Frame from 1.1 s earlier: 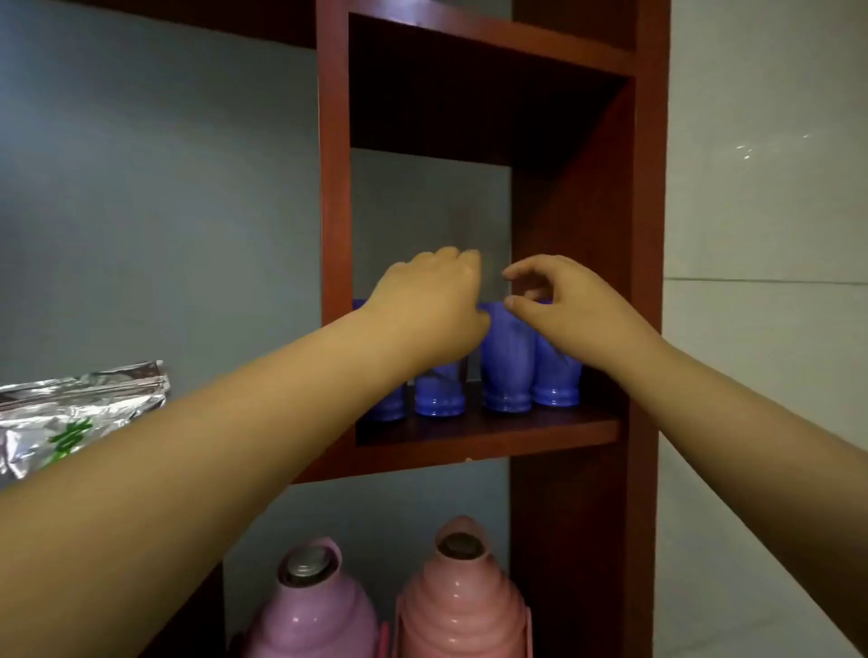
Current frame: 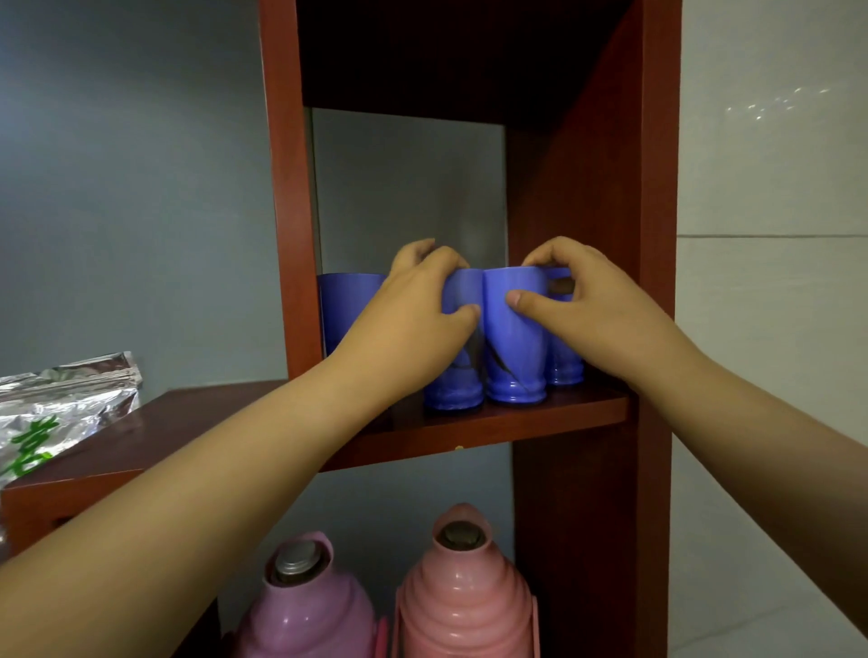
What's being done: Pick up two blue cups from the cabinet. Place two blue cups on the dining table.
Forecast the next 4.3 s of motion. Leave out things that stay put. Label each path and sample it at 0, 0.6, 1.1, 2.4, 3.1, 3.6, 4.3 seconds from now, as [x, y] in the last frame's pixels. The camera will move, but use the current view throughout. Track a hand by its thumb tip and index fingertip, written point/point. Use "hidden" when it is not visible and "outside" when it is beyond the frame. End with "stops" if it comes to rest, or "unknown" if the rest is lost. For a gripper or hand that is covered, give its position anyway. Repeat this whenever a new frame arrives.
blue plastic cup: [457, 339] [461, 336] [583, 412] hidden hidden hidden hidden
blue plastic cup: [515, 335] [531, 326] [726, 406] hidden hidden hidden hidden
left hand: [472, 301]/[472, 274] [495, 306]/[433, 224] [654, 385]/[578, 253] unknown
right hand: [506, 295]/[513, 270] [511, 277]/[545, 259] [705, 330]/[767, 285] unknown

